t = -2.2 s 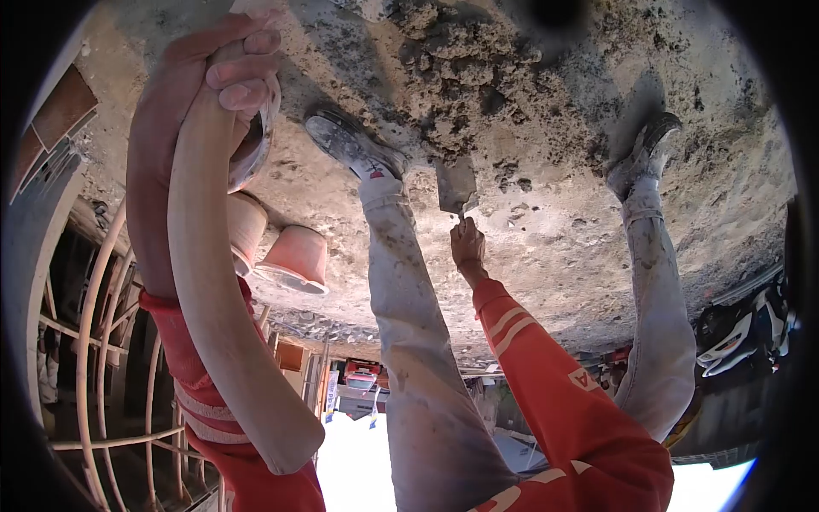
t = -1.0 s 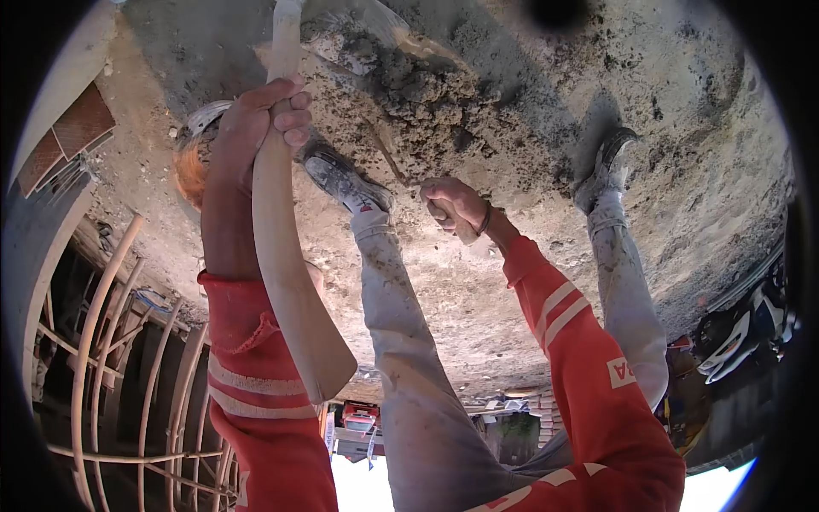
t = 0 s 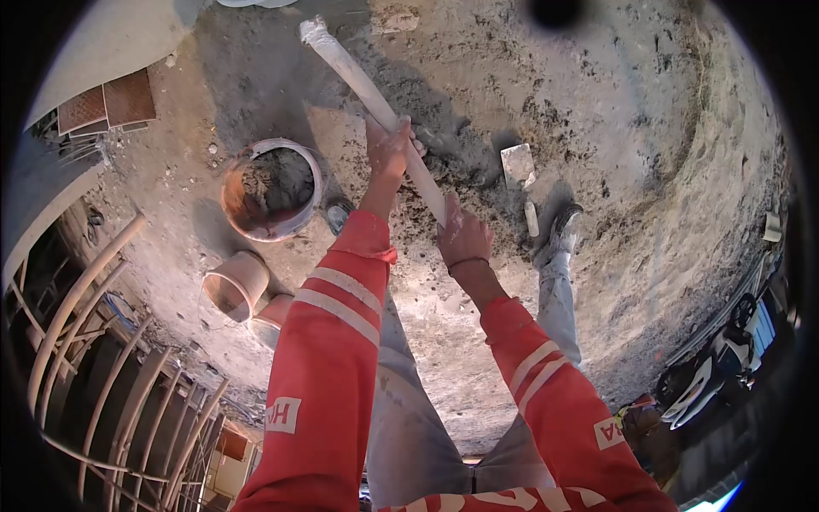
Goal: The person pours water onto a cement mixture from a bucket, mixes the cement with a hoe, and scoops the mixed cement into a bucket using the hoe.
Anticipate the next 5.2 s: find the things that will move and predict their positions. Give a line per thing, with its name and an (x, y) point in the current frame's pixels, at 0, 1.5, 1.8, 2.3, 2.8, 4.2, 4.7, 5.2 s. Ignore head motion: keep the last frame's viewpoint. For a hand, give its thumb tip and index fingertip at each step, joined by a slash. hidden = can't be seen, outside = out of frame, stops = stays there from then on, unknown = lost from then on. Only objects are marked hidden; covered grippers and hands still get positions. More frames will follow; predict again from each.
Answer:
wooden-handled hoe: (381, 113) (425, 182) (452, 261) (466, 291) (369, 196) (401, 229) (441, 215) (448, 282)
left hand: (409, 122)/(400, 122) (434, 193)/(428, 195) (451, 228)/(446, 230) (451, 242)/(446, 247) (364, 146)/(362, 151) (399, 187)/(396, 190) (432, 172)/(424, 174) (460, 245)/(460, 246)
right hand: (440, 230)/(452, 203) (449, 329)/(458, 312) (526, 375)/(528, 350) (539, 383)/(541, 366) (414, 321)/(420, 310) (418, 343)/(427, 326) (473, 319)/(484, 298) (433, 386)/(450, 378)

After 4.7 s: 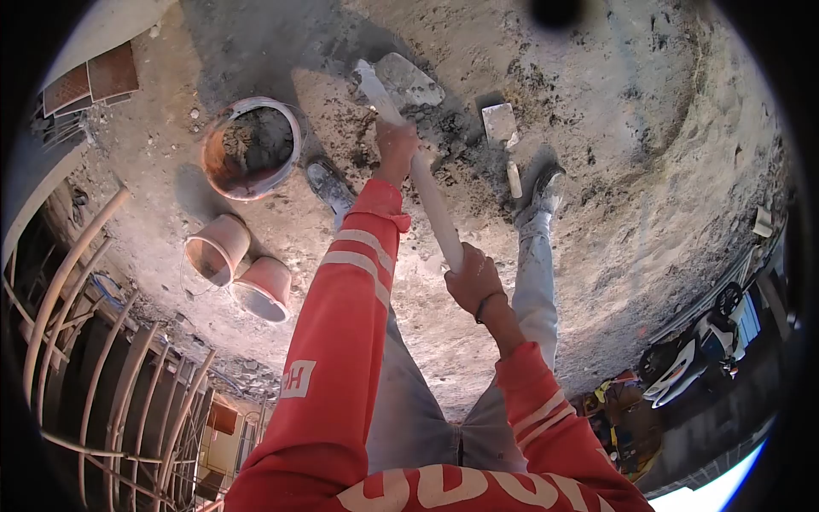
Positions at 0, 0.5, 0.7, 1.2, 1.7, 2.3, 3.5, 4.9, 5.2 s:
wooden-handled hoe: (417, 166) (424, 233) (321, 242) (237, 252) (245, 199) (331, 140) (386, 293) (330, 155) (388, 217)
left hand: (411, 126)/(402, 127) (438, 198)/(438, 199) (336, 187)/(336, 190) (228, 246)/(223, 247) (253, 192)/(249, 195) (329, 99)/(309, 101) (404, 260)/(402, 266) (352, 161)/(326, 158) (403, 221)/(385, 220)
right hand: (449, 271)/(460, 250) (406, 338)/(424, 330) (348, 404)/(370, 379) (388, 296)/(390, 293) (376, 282)/(376, 272) (362, 245)/(371, 226) (393, 419)/(403, 397) (376, 295)/(384, 283) (428, 340)/(436, 331)

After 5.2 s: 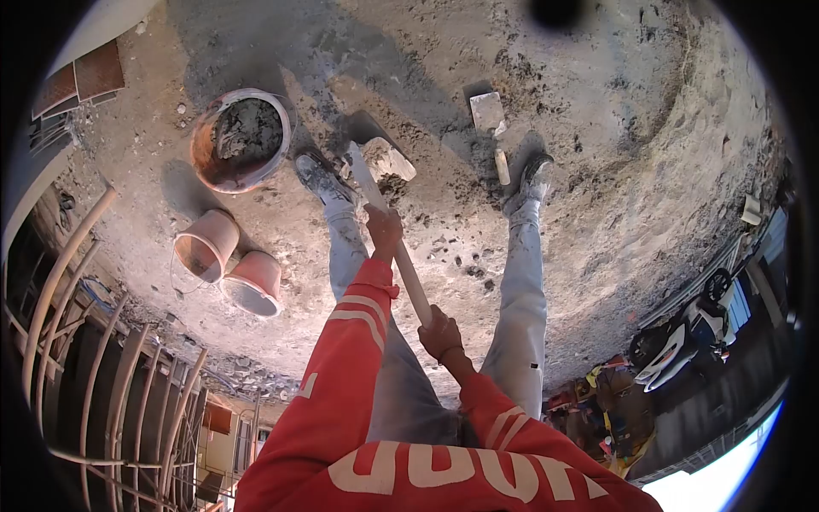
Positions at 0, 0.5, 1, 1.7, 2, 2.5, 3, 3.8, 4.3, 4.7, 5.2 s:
wooden-handled hoe: (379, 205) (456, 278) (383, 178) (459, 221) (474, 211) (458, 234) (315, 260) (340, 99) (418, 15) (483, 79) (474, 60)
left hand: (393, 209)/(375, 208) (466, 278)/(464, 281) (392, 143)/(388, 147) (493, 224)/(482, 225) (502, 223)/(489, 221) (460, 212)/(460, 218) (231, 238)/(232, 239) (265, 45)/(262, 51) outside (518, 66)/(499, 64) (467, 25)/(467, 29)
right hand: (422, 326)/(430, 317) (454, 366)/(467, 362) (460, 277)/(466, 245) (544, 322)/(547, 298) (540, 327)/(548, 304) (477, 323)/(493, 301) (415, 386)/(416, 365) (447, 260)/(455, 215) (558, 92)/(559, 67) (613, 170)/(615, 146) (545, 149)/(546, 112)

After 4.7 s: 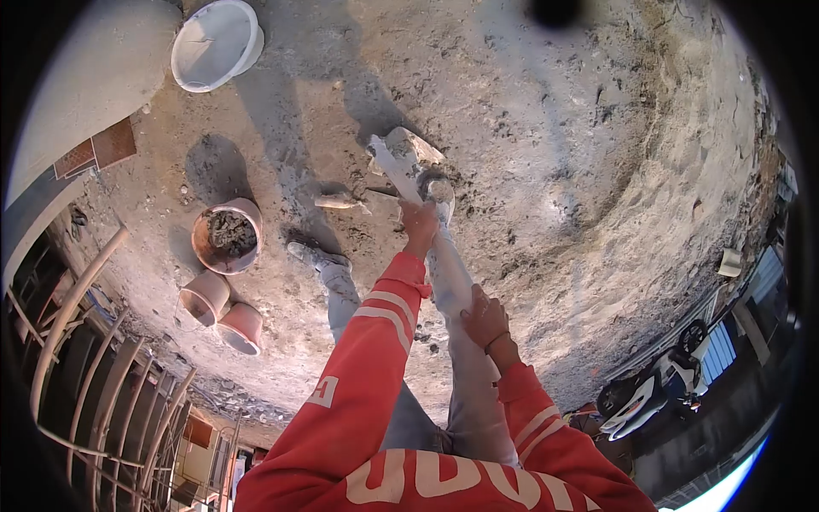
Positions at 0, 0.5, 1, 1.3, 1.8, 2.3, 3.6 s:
wooden-handled hoe: (412, 195) (397, 187) (278, 267) (261, 253) (344, 131) (360, 121) (360, 121)
mason's trowel: (365, 202) (365, 202) (365, 202) (365, 202) (365, 202) (365, 202) (236, 238)
left hand: (425, 200)/(410, 198) (364, 191)/(364, 194) (206, 277)/(209, 281) (178, 301)/(181, 292) (260, 358)/(262, 354) (307, 405)/(309, 403) (198, 272)/(188, 272)
right hand: (463, 310)/(476, 287) (376, 318)/(375, 297) (321, 323)/(316, 314) (301, 342)/(302, 340) (277, 219)/(274, 199) (218, 282)/(215, 269) (248, 281)/(244, 261)

